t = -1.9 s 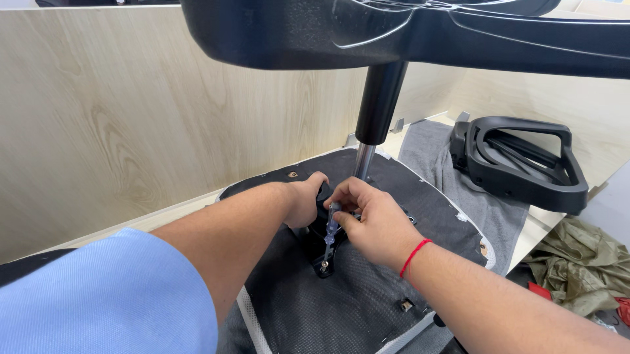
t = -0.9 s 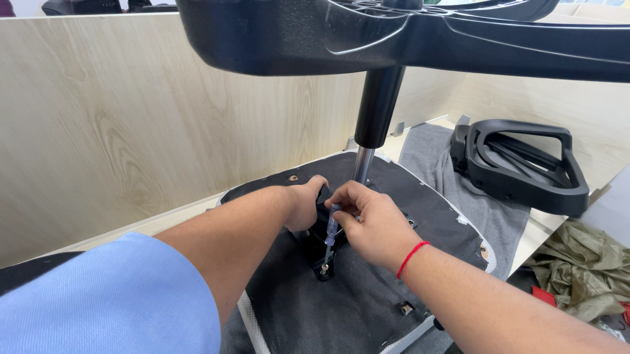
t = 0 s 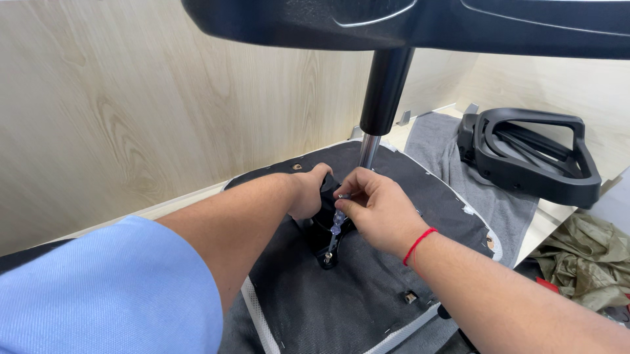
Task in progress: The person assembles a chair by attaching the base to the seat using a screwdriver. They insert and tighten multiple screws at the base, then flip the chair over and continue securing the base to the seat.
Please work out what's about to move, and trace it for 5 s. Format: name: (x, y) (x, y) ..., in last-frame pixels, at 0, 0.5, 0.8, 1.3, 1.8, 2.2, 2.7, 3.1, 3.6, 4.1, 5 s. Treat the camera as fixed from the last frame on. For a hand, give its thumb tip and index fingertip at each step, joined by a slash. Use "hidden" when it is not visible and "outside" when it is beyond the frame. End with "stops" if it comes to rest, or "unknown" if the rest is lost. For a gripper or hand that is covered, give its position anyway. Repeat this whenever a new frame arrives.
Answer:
clear-handled screwdriver: (337, 224) (337, 234) (327, 315) (317, 316) (311, 241) (330, 195) (335, 178) (339, 179) (341, 178) (342, 176) (402, 175)
metal screw: (328, 257) (332, 251) (332, 251) (332, 251) (332, 251) (332, 251) (332, 251) (323, 258) (324, 256) (335, 229) (483, 205)
left hand: (301, 207)/(327, 172) (304, 209)/(329, 175) (312, 212)/(302, 163) (318, 241)/(311, 236) (293, 187)/(305, 206) (333, 210)/(349, 158) (338, 186)/(344, 169) (337, 190)/(343, 172) (338, 191)/(344, 172) (338, 188)/(343, 172) (408, 186)/(393, 180)
right hand: (338, 204)/(339, 197) (359, 225)/(330, 217) (339, 298)/(311, 288) (337, 293)/(327, 290) (353, 244)/(347, 238) (358, 200)/(353, 196) (341, 233)/(343, 233) (324, 254)/(331, 258) (330, 257)/(330, 257) (346, 225)/(340, 224) (479, 208)/(476, 206)

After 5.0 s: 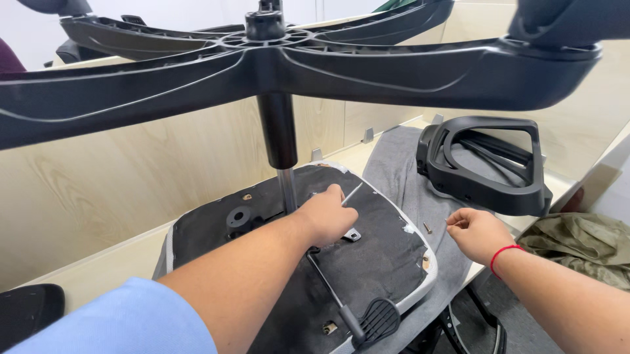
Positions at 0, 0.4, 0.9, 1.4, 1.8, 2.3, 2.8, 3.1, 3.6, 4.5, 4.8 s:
clear-handled screwdriver: (346, 199) (342, 197) (327, 199) (356, 220) (352, 228) (394, 247) (348, 301) (367, 292) (456, 328) outside outside
office chair seat with attached base: (293, 241) (293, 241) (293, 241) (293, 241) (293, 241) (293, 241) (294, 242) (300, 242) (301, 239) (309, 240) (312, 244)
left hand: (349, 211)/(341, 203) (346, 210)/(346, 209) (329, 215)/(330, 210) (348, 230)/(343, 213) (337, 203)/(331, 203) (239, 194)/(243, 196) (271, 212)/(277, 198) (279, 229)/(280, 200) (273, 245)/(273, 201) (231, 220)/(218, 208) (231, 223)/(212, 201)
right hand: (450, 228)/(449, 224) (454, 221)/(450, 214) (459, 231)/(443, 220) (394, 215)/(389, 192) (355, 241)/(364, 238) (387, 257)/(392, 266) (344, 344)/(365, 310) (360, 323)/(379, 297) (448, 291)/(432, 306) (420, 308)/(406, 327) (415, 318)/(395, 334)

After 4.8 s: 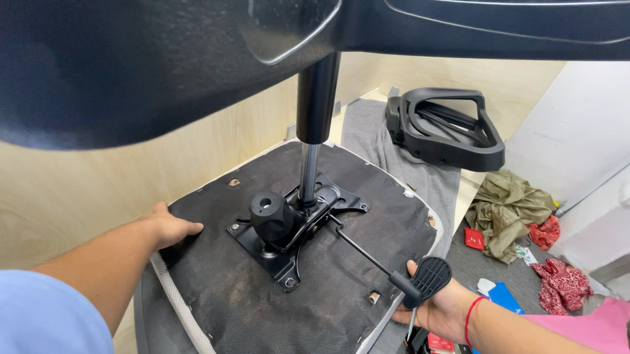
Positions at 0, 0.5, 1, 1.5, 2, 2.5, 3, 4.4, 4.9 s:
clear-handled screwdriver: (413, 315) (419, 291) (412, 278) (404, 264) (408, 243) (413, 223) (417, 204) (444, 231) (421, 207)
office chair seat with attached base: (300, 226) (298, 222) (293, 231) (287, 231) (297, 241) (295, 248) (304, 240) (308, 245) (312, 231)
left hand: (202, 226)/(166, 208) (183, 254)/(150, 241) (153, 243)/(135, 278) (135, 275)/(106, 313) (149, 333)/outside outside (206, 305)/(171, 311) (200, 303)/(191, 316) (225, 294)/(197, 312)
right hand: (410, 263)/(397, 282) (411, 243)/(409, 255) (408, 234)/(402, 245) (396, 224)/(389, 231) (393, 209)/(383, 211) (385, 194)/(385, 192) (408, 183)/(396, 191) (442, 232)/(434, 234) (419, 211)/(419, 212)

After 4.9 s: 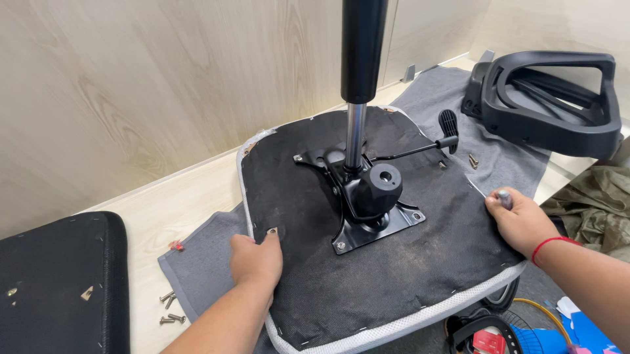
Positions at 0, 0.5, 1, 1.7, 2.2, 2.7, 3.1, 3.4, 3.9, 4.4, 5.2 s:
clear-handled screwdriver: (492, 197) (448, 193) (385, 214) (370, 215) (367, 215) (353, 221) (345, 224) stops
left hand: (273, 233)/(250, 243) (315, 250)/(315, 219) (323, 280)/(335, 225) (324, 247)/(334, 218) (324, 252)/(334, 216) stops
right hand: (488, 200)/(489, 201) (442, 205)/(452, 202) (373, 223)/(374, 223) (364, 217)/(373, 189) (362, 215)/(370, 191) (347, 228)/(357, 200) (349, 213)/(343, 200) (344, 214)/(348, 210) (349, 211)/(353, 207) (354, 214)/(342, 209) (349, 211)/(354, 204)

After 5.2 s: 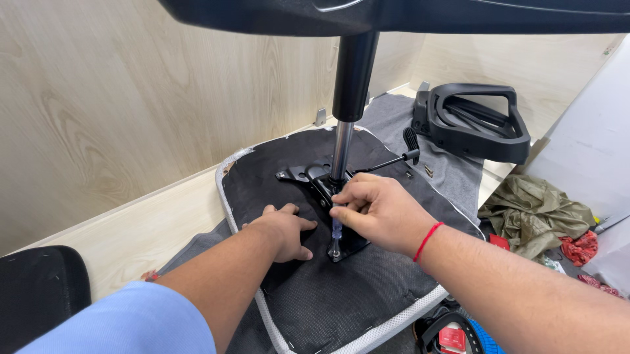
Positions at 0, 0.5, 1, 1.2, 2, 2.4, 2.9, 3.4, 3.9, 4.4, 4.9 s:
clear-handled screwdriver: (337, 226) (325, 219) (342, 228) (342, 230) (345, 231) (341, 235) (340, 233) (346, 235) (342, 235) (339, 231) (349, 236)
left hand: (312, 259)/(316, 224) (254, 258)/(267, 230) (247, 264)/(253, 238) (286, 251)/(288, 233) (332, 260)/(333, 251) (326, 266)/(326, 234) (327, 268)/(331, 230) (331, 267)/(339, 236) (330, 272)/(336, 239) (331, 272)/(334, 241) (331, 274)/(341, 239)
right hand: (338, 214)/(341, 208) (326, 203)/(328, 192) (341, 210)/(346, 200) (342, 212)/(341, 202) (343, 222)/(341, 214) (337, 214)/(351, 224) (349, 230)/(343, 227) (350, 229)/(348, 227) (331, 222)/(346, 227) (349, 232)/(339, 231) (359, 233)/(353, 229)

